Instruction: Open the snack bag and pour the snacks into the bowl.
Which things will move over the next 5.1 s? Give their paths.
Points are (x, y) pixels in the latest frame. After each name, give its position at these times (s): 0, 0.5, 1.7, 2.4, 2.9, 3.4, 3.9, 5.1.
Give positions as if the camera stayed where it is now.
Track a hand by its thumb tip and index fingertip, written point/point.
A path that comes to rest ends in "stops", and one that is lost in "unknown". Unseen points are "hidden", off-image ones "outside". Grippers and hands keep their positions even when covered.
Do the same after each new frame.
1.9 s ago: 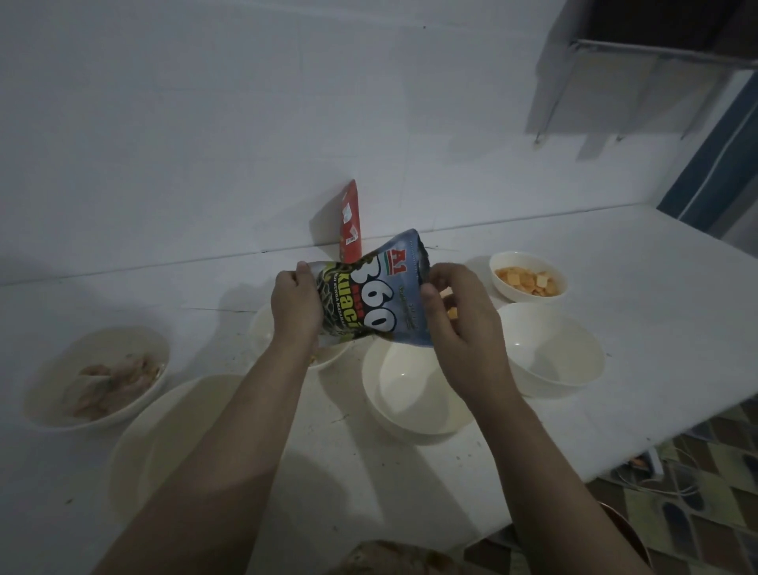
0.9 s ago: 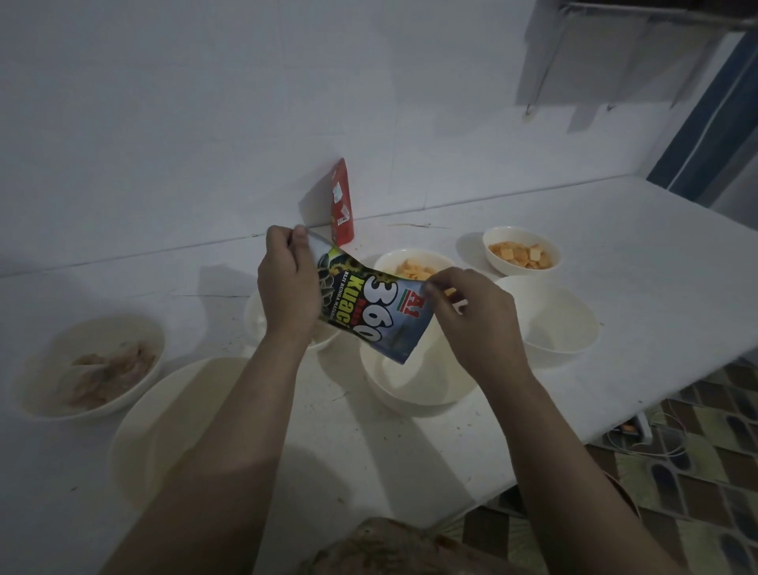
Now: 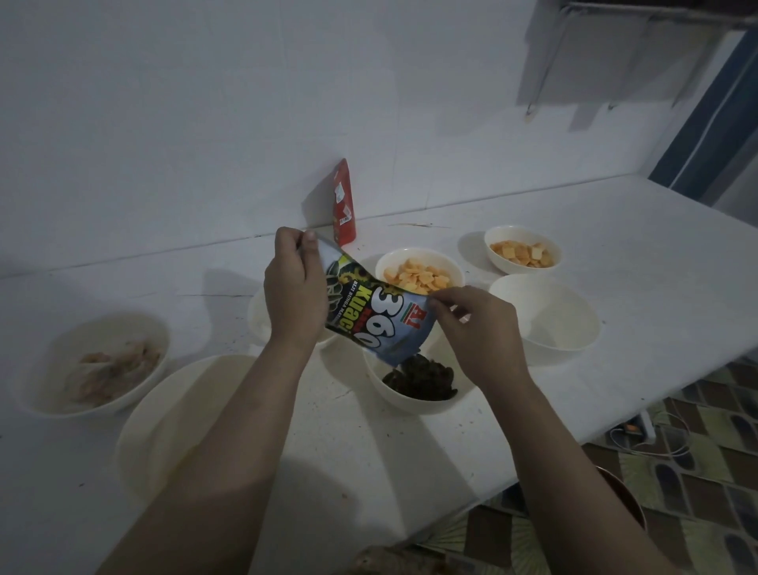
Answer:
blue 360 Kuaci sunflower seed bag: (373, 307) (378, 309) (381, 315) (387, 316) (392, 309) (429, 297) (438, 298) (479, 241)
left hand: (311, 231)/(312, 248) (317, 229)/(318, 245) (334, 227)/(331, 241) (356, 229)/(353, 241) (378, 247)/(367, 243) (427, 246)/(416, 232) (434, 264)/(426, 251) (428, 261)/(388, 211)
right hand: (437, 297)/(430, 291) (442, 301)/(435, 295) (441, 313)/(437, 307) (399, 267)/(392, 259) (413, 248)/(405, 249) (490, 251)/(462, 235) (479, 251)/(472, 254) (481, 289)/(500, 266)

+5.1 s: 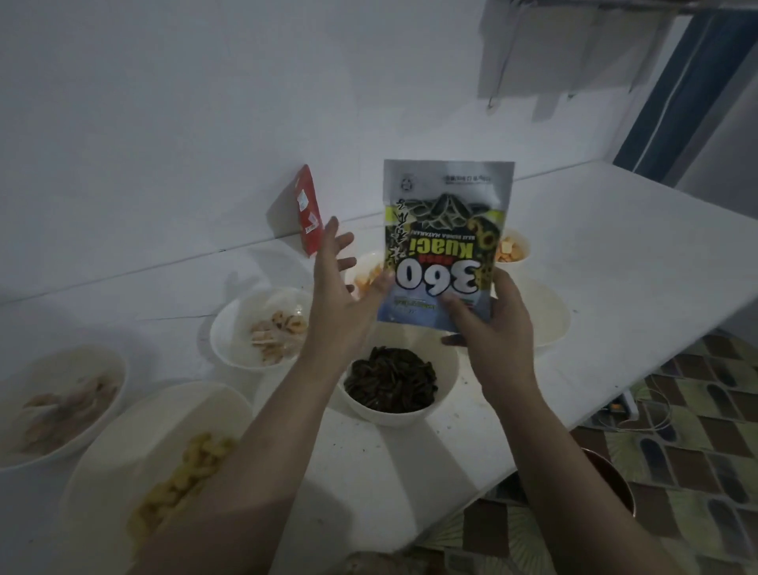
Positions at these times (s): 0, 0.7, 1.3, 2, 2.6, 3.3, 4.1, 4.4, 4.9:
blue 360 Kuaci sunflower seed bag: (443, 244) outside (670, 498) (640, 484) hidden hidden hidden hidden hidden
red Nips candy bag: (308, 210) (308, 210) (308, 210) (308, 210) (308, 210) (308, 210) (313, 210) (308, 218) (339, 172)
left hand: (389, 269)/(345, 220) (748, 372)/(734, 326) (642, 471)/(637, 447) (639, 460)/(633, 440) outside (301, 208)/(282, 196) (293, 201)/(304, 210) (303, 192)/(302, 207) (318, 105)/(296, 113)
right hand: (445, 294)/(464, 269) outside (682, 522)/(688, 515) (670, 475)/(679, 471) outside (368, 184)/(357, 177) (292, 189)/(307, 179) (307, 184)/(298, 178) (387, 98)/(351, 115)

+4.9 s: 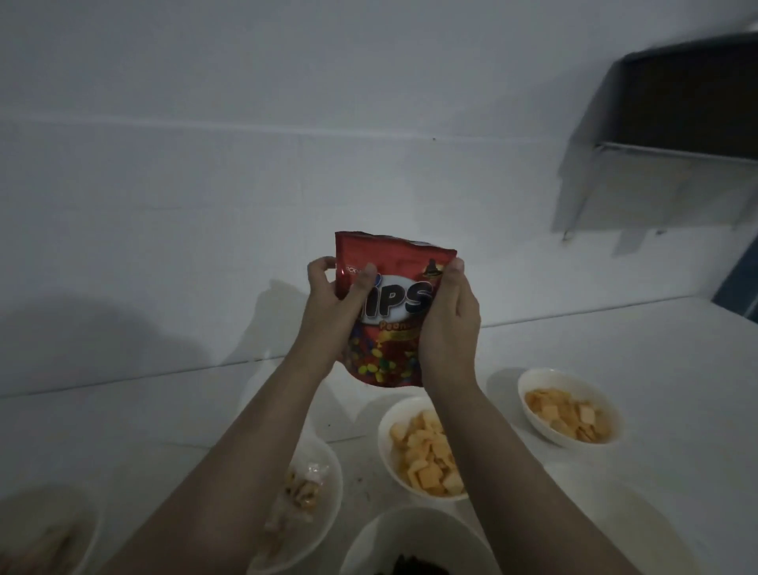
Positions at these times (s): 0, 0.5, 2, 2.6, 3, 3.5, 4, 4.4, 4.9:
red Nips candy bag: (392, 308) (608, 383) (703, 485) (733, 481) (732, 497) (729, 490) (731, 472) (615, 400) (495, 411)
left hand: (375, 265)/(352, 259) (692, 331)/(663, 332) outside outside outside outside outside (674, 403)/(655, 415) (487, 403)/(518, 414)
right hand: (457, 262)/(413, 273) outside/(735, 360) outside outside outside outside outside outside (674, 457)/(703, 516)

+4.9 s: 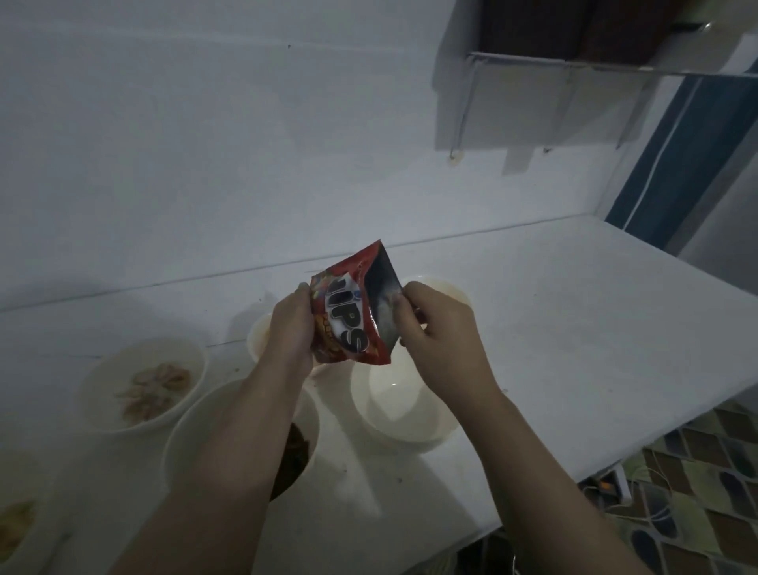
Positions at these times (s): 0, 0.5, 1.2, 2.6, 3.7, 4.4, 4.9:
red Nips candy bag: (354, 306) (357, 321) (361, 321) (379, 340) (379, 350) (394, 362) (417, 352)
left hand: (306, 284)/(334, 292) (291, 274)/(314, 289) (300, 271)/(313, 286) (331, 278)/(336, 290) (346, 285)/(349, 296) (385, 313)/(367, 292) (421, 305)/(409, 304)
right hand: (399, 294)/(405, 329) (408, 323)/(406, 326) (403, 329)/(402, 333) (435, 350)/(429, 348) (429, 362)/(418, 359) (440, 319)/(417, 325) (447, 316)/(439, 318)

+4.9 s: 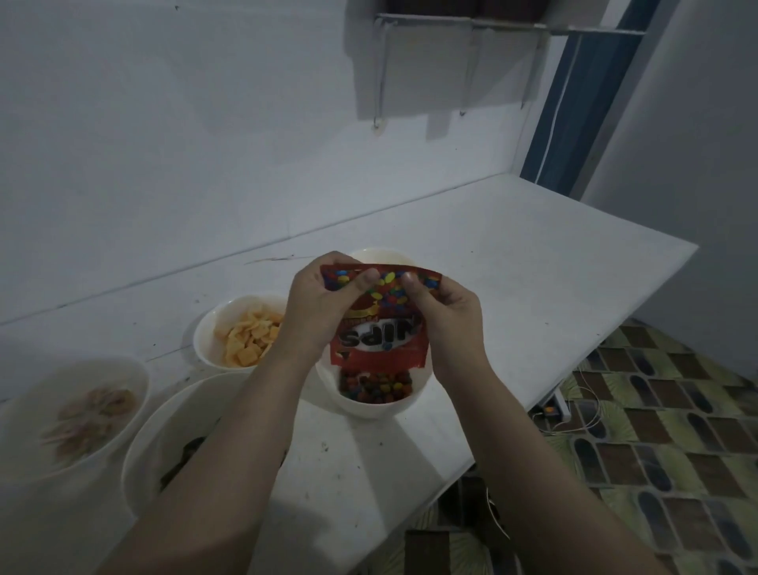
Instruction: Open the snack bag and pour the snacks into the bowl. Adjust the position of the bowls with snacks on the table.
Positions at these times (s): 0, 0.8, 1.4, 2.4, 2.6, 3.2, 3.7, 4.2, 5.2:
red Nips candy bag: (380, 318) (375, 288) (359, 300) (654, 483) (589, 519) (532, 503) hidden hidden hidden
left hand: (379, 269)/(366, 271) (339, 266)/(349, 261) (336, 273)/(334, 268) (606, 475)/(592, 442) (552, 493)/(545, 472) (522, 488)/(517, 472) (648, 431)/(648, 406) (321, 380)/(320, 338) outside
right hand: (405, 276)/(397, 280) (445, 257)/(427, 239) (366, 332)/(369, 324) (684, 517)/(687, 510) (612, 544)/(608, 543) (552, 501)/(563, 499) (675, 428)/(672, 422) (392, 322)/(378, 317) outside

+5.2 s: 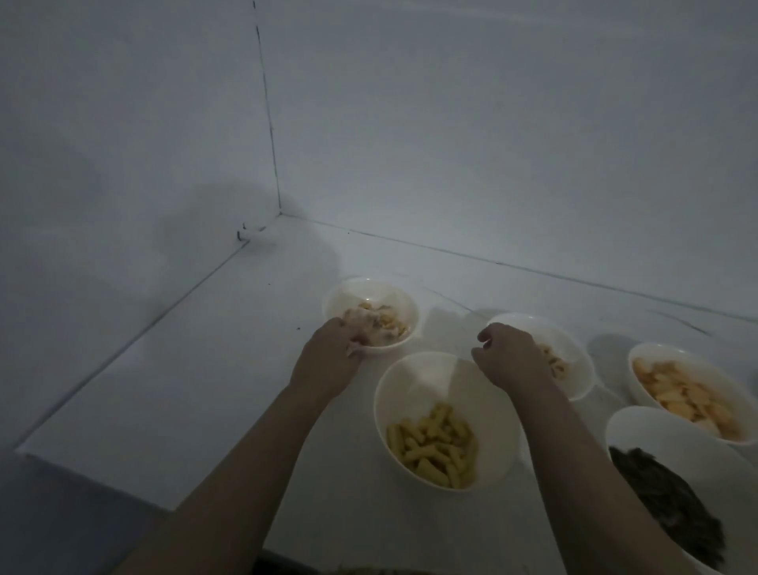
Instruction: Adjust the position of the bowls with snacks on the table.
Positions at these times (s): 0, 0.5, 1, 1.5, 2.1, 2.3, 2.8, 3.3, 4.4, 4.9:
large white bowl: (680, 492) (680, 492) (680, 492) (680, 492) (680, 492) (680, 492) (680, 492) (680, 492) (680, 492) (699, 427)
small white bowl of wrapped snacks: (371, 314) (418, 280) (446, 266) (440, 267) stops
small white bowl of wrapped snacks: (547, 357) (546, 333) (557, 297) (548, 295) stops
small white bowl of orange crackers: (690, 392) (690, 392) (690, 392) (690, 392) (690, 392) (690, 392) (691, 390) (692, 338) (745, 337) (745, 337)
left hand: (359, 350)/(366, 342) (408, 311)/(410, 306) (438, 289)/(440, 285) (514, 286)/(519, 280) outside outside (756, 445)/(752, 427) (715, 372)/(727, 365) outside (731, 468)/(750, 479)
right hand: (479, 347)/(481, 333) (518, 329)/(498, 315) (543, 303)/(523, 294) (567, 306)/(555, 299) outside outside outside outside outside outside

